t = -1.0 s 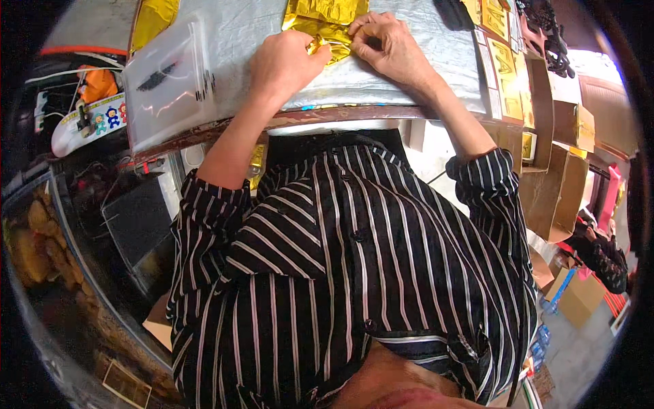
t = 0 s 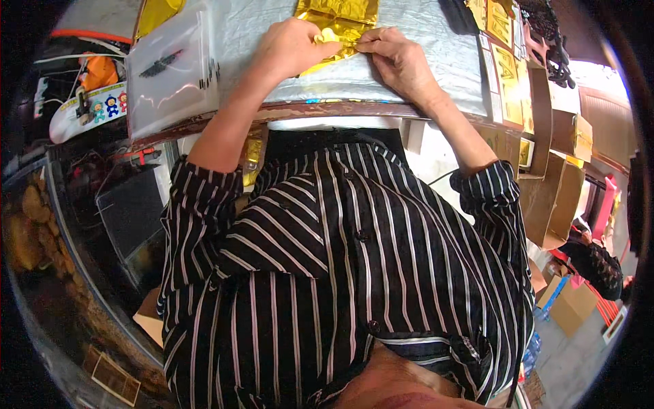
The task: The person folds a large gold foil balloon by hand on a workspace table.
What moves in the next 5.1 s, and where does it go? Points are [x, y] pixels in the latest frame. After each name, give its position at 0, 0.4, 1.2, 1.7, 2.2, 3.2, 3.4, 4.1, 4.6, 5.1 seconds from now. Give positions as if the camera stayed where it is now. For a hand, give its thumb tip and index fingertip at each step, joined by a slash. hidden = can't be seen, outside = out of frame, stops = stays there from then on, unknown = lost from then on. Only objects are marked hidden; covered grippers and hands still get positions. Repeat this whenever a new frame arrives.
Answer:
gold foil balloon: [335, 27] [339, 21] [323, 26] [329, 26] [338, 27] [330, 32] [327, 32] [335, 17] [350, 33] [360, 35]
left hand: [331, 51]/[313, 47] [334, 61]/[332, 49] [296, 27]/[291, 14] [315, 54]/[295, 54] [332, 40]/[328, 12] [332, 47]/[331, 13] [323, 68]/[328, 42] outside [336, 32]/[344, 20] [329, 25]/[344, 19]
right hand: [375, 55]/[359, 46] [375, 56]/[361, 46] [369, 49]/[369, 42] [368, 48]/[371, 46] [363, 48]/[368, 44] [346, 69]/[343, 33] [345, 69]/[344, 34] [375, 26]/[362, 34] [389, 23]/[379, 20] [403, 21]/[392, 24]

